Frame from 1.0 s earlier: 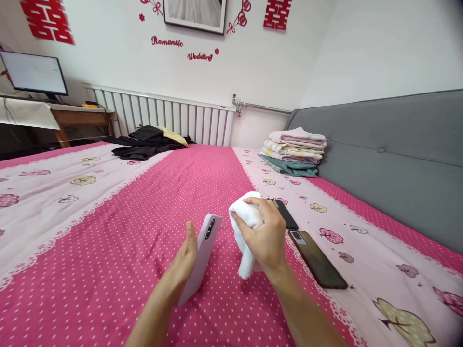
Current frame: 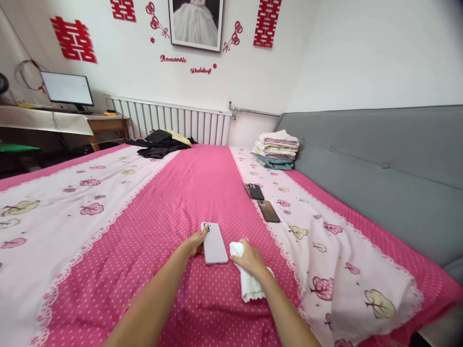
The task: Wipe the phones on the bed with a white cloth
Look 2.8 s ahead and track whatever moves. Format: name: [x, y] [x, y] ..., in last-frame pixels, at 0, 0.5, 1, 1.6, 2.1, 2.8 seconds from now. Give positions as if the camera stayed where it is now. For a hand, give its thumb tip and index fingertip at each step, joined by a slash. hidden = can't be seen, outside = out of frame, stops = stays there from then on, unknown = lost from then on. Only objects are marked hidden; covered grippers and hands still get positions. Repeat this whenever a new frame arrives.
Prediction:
pale lavender phone: [214, 244] [212, 243] [212, 245] [212, 257] stops
left hand: [210, 222]/[212, 237] [214, 256]/[200, 238] [213, 265]/[200, 241] [210, 282]/[202, 253] [211, 280]/[203, 254] [217, 282]/[208, 253]
right hand: [233, 256]/[240, 244] [230, 248]/[238, 239] [227, 249]/[232, 241] [232, 256]/[235, 242] [221, 259]/[224, 244] [222, 259]/[225, 244]

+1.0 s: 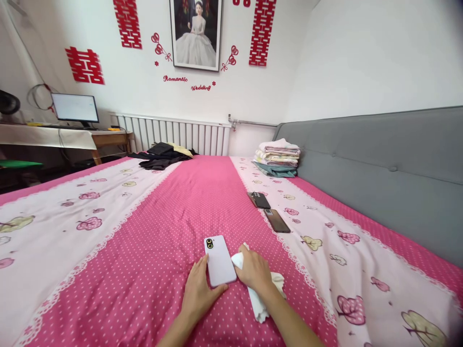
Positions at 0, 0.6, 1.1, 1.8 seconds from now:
white cloth: [256, 291] [260, 300] [252, 300] [253, 301]
pale lavender phone: [219, 260] [221, 274] stops
left hand: [221, 284]/[206, 255] [219, 304]/[209, 269] [220, 303]/[210, 270] [226, 305]/[215, 269]
right hand: [236, 265]/[241, 255] [242, 272]/[244, 256] [230, 276]/[233, 259] [231, 276]/[234, 258]

